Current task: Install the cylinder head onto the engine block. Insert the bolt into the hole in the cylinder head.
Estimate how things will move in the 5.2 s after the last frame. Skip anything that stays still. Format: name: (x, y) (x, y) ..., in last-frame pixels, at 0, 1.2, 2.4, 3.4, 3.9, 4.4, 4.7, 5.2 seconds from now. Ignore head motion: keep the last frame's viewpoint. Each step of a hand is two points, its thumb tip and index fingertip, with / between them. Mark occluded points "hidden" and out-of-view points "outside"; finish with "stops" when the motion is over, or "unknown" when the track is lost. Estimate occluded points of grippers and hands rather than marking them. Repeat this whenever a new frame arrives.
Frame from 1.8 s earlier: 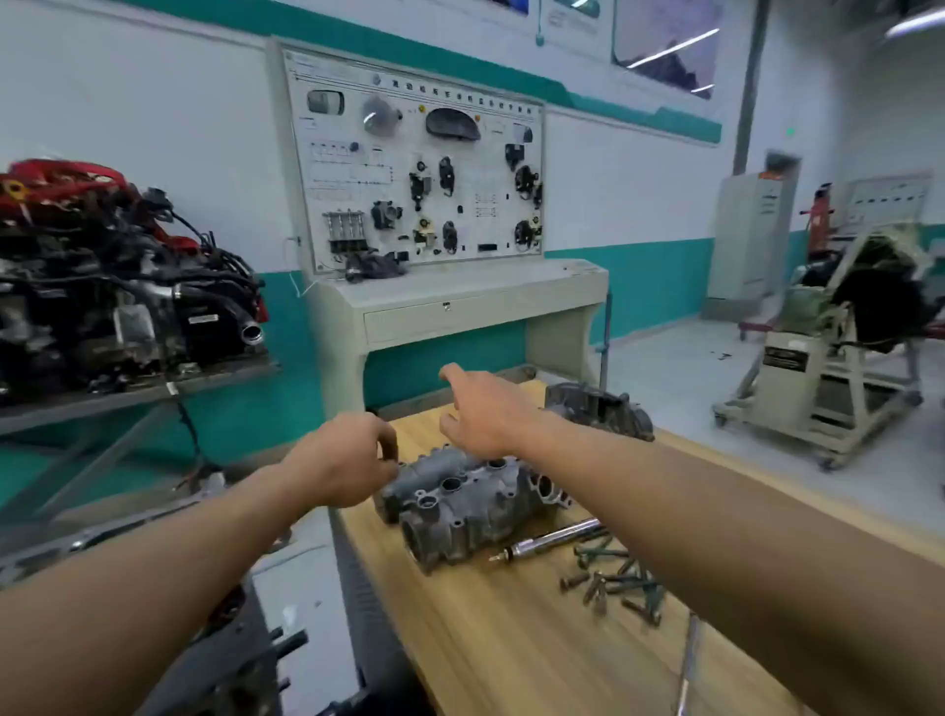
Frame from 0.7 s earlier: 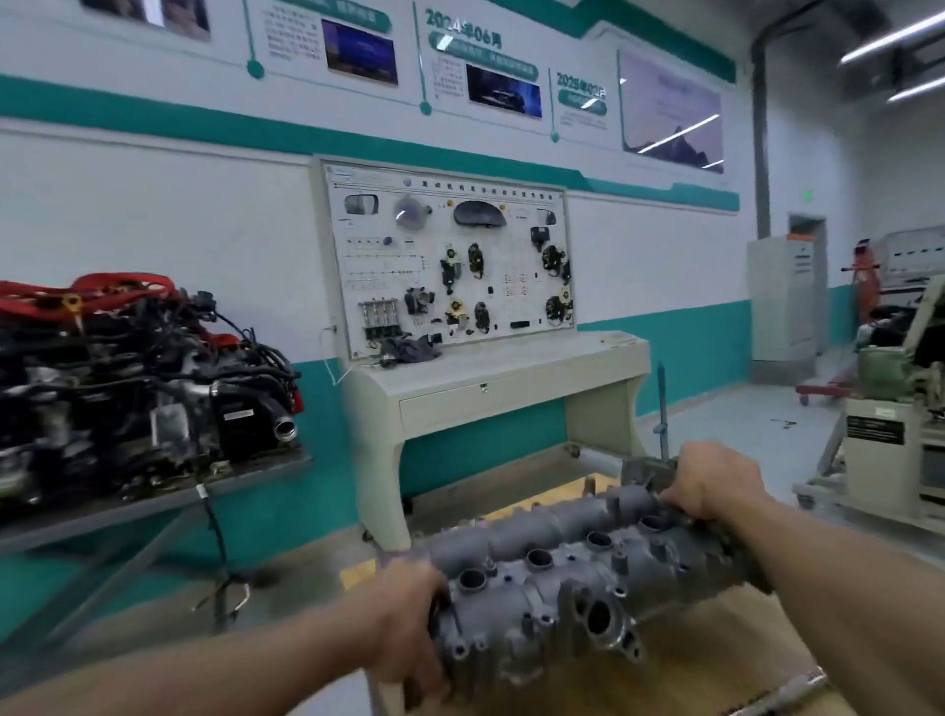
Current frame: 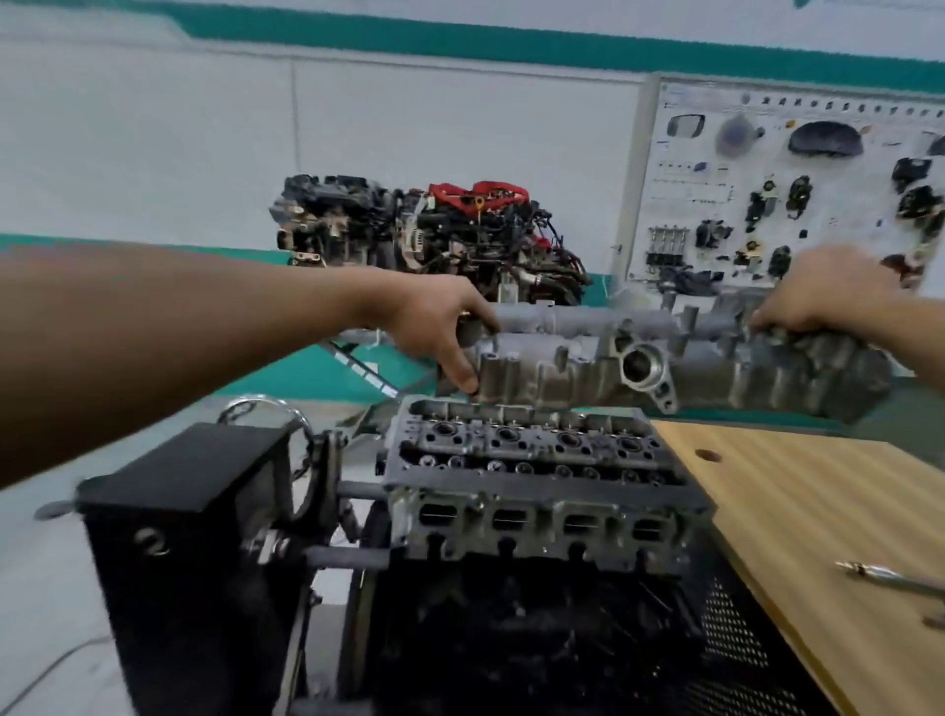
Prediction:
gray aluminum cylinder head: (664, 362) (565, 435) (544, 443) (523, 438) (518, 440) (636, 468) stops
left hand: (471, 388)/(497, 341) (393, 452)/(428, 404) (388, 464)/(429, 409) (387, 451)/(414, 410) unknown
right hand: (736, 332)/(806, 321) (642, 402)/(695, 404) (658, 392)/(697, 397) (687, 415)/(703, 422) (692, 416)/(706, 428) (915, 496)/(891, 484) outside outside

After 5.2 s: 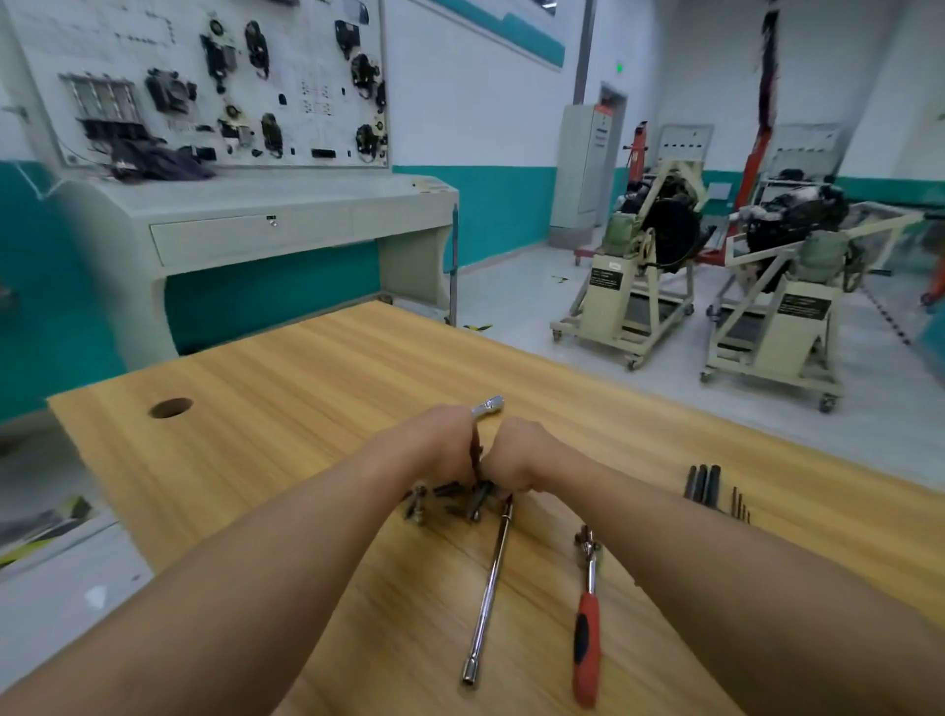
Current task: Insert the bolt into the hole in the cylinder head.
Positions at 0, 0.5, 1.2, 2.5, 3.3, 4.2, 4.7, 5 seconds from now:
bunch of long bolts: (465, 487) (465, 475) (469, 475) (449, 432) (342, 456) (329, 462) (380, 451) (348, 467)
left hand: (471, 480)/(465, 468) (458, 446)/(442, 434) (477, 460)/(455, 453) (438, 377)/(469, 416) (373, 425)/(363, 412) (315, 424)/(334, 421) (376, 389)/(404, 408) (337, 414)/(347, 430)
right hand: (489, 464)/(498, 486) (480, 461)/(495, 460) (482, 466)/(494, 460) (444, 422)/(448, 420) (458, 442)/(456, 439) (418, 464)/(428, 462) (372, 419)/(369, 432) (455, 421)/(452, 420)

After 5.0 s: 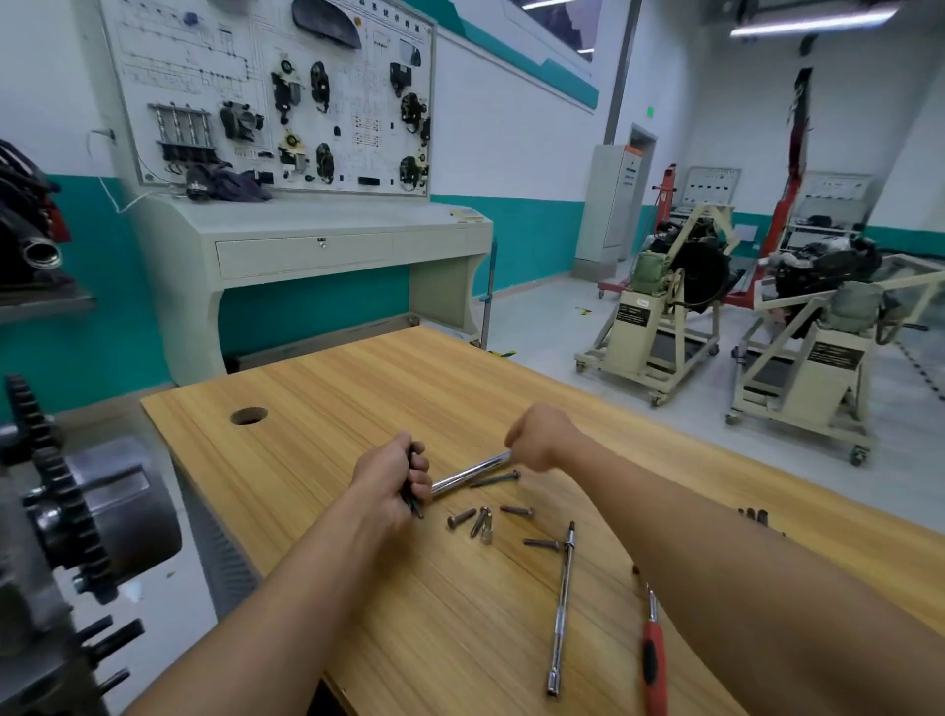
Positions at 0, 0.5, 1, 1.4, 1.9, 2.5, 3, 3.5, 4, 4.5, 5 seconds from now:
bunch of long bolts: (412, 484) (329, 492) hidden hidden hidden hidden hidden hidden hidden hidden hidden
long steel bolt: (495, 480) (467, 430) outside outside outside outside outside outside outside outside outside
left hand: (410, 434)/(421, 449) (368, 423)/(370, 457) unknown
right hand: (515, 448)/(510, 447) (459, 413)/(471, 412) outside outside outside unknown

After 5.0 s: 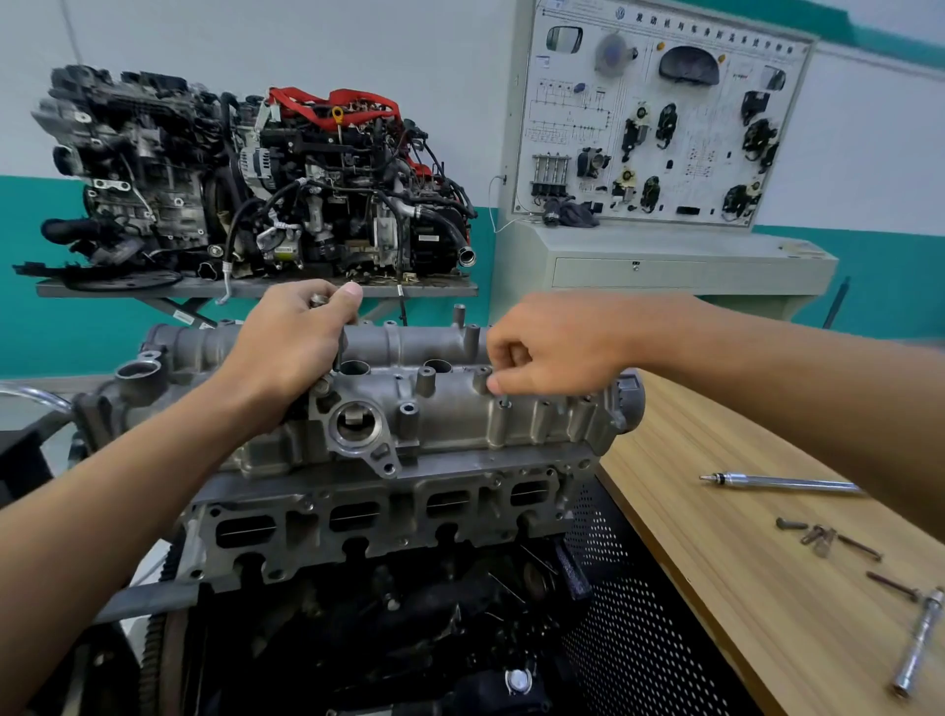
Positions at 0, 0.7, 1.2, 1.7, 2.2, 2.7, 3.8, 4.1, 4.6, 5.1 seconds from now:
gray aluminum cylinder head: (384, 396) (387, 398) (393, 401) (387, 408) (391, 409) (397, 409) (394, 410) (397, 407) (392, 413) (439, 415)
bunch of long bolts: (317, 304) (321, 293) (488, 341) (495, 352) (491, 349) (496, 349) (498, 351) (495, 346) (498, 352) (428, 351)
left hand: (355, 277)/(354, 326) (363, 274)/(358, 327) (514, 372)/(513, 357) (519, 386)/(516, 388) (518, 381)/(507, 386) (524, 380)/(518, 381) (523, 373)/(496, 377) (522, 371)/(495, 377) (516, 379)/(514, 384) (449, 381)/(436, 377)
right hand: (477, 379)/(512, 383) (545, 364)/(595, 355) (550, 342)/(606, 353) (553, 348)/(612, 352) (556, 344)/(616, 345) (559, 351)/(617, 349) (550, 349)/(606, 344) (549, 344)/(607, 342) (546, 355)/(611, 354) (485, 392)/(488, 389)

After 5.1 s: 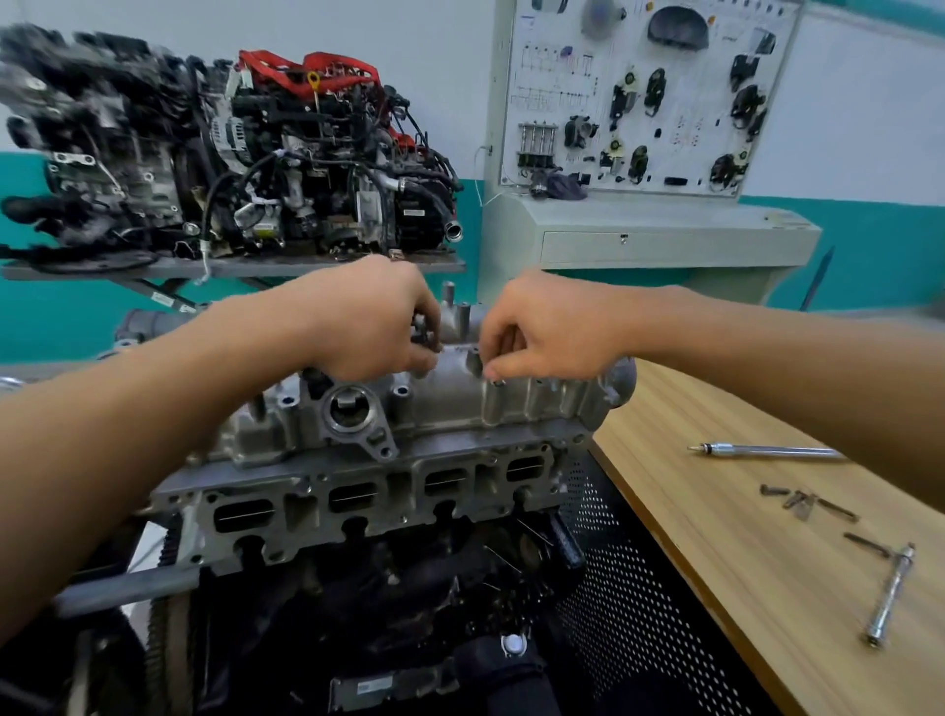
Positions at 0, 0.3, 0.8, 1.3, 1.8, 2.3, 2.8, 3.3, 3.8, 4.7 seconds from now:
bunch of long bolts: (422, 332) (433, 368) (432, 363) (427, 349) (432, 346) (435, 352) (436, 352) (435, 350) (434, 350) (413, 291)
left hand: (444, 362)/(432, 358) (419, 354)/(411, 339) (419, 376)/(409, 355) (430, 364)/(414, 352) (431, 360)/(406, 350) (436, 356)/(410, 352) (435, 351)/(412, 347) (436, 353)/(411, 344) (437, 354)/(412, 344) (450, 329)/(423, 318)
right hand: (481, 372)/(483, 369) (495, 370)/(494, 371) (489, 372)/(506, 382) (466, 340)/(542, 350) (493, 377)/(511, 363) (483, 368)/(537, 372) (547, 378)/(556, 393) (490, 378)/(498, 363) (464, 364)/(518, 363) (456, 351)/(532, 356)

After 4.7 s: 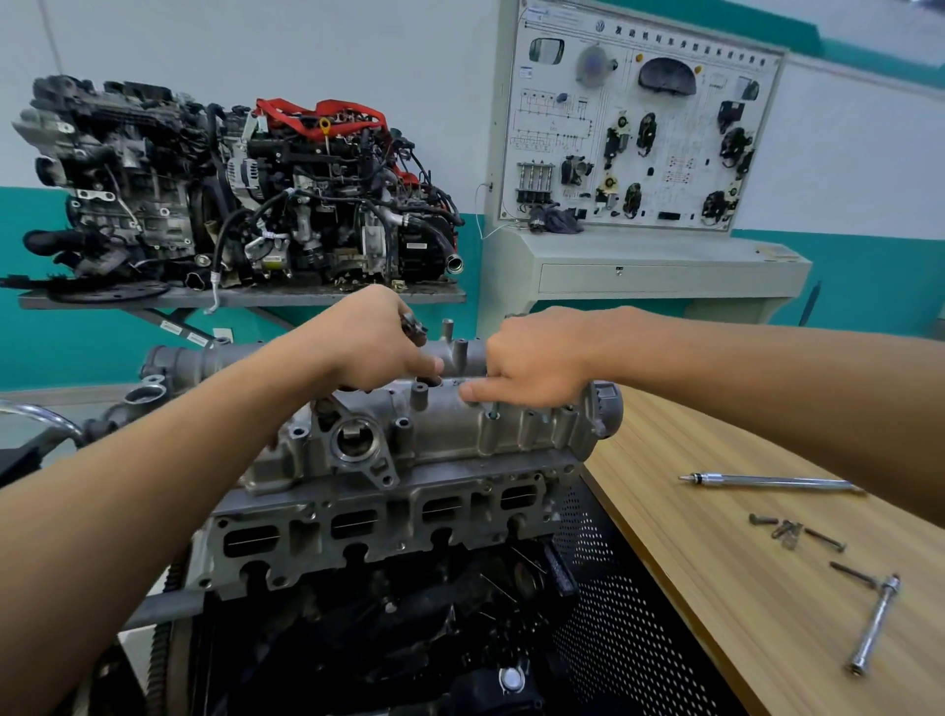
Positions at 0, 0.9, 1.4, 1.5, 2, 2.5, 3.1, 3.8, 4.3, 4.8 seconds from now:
bunch of long bolts: (413, 331) (402, 302) (395, 309) hidden hidden hidden hidden hidden (307, 281) hidden
long steel bolt: hidden (422, 284) (477, 312) (492, 321) (455, 309) (449, 320) (458, 328) (457, 330) hidden hidden
long steel bolt: hidden hidden hidden hidden hidden hidden hidden hidden (320, 249) (183, 253)
left hand: (447, 366)/(423, 354) (423, 206)/(451, 282) (424, 240)/(423, 301) (424, 252)/(421, 310) (422, 269)/(420, 324) (420, 268)/(424, 322) (401, 257)/(409, 310) (399, 256)/(406, 310) (313, 185)/(344, 261) (163, 227)/(172, 303)
right hand: (452, 386)/(522, 391) (413, 280)/(432, 290) (472, 292)/(491, 301) (481, 302)/(497, 305) (448, 298)/(465, 301) (425, 312)/(452, 316) (430, 277)/(448, 319) (416, 275)/(474, 333) (314, 245)/(325, 259) (184, 214)/(206, 243)

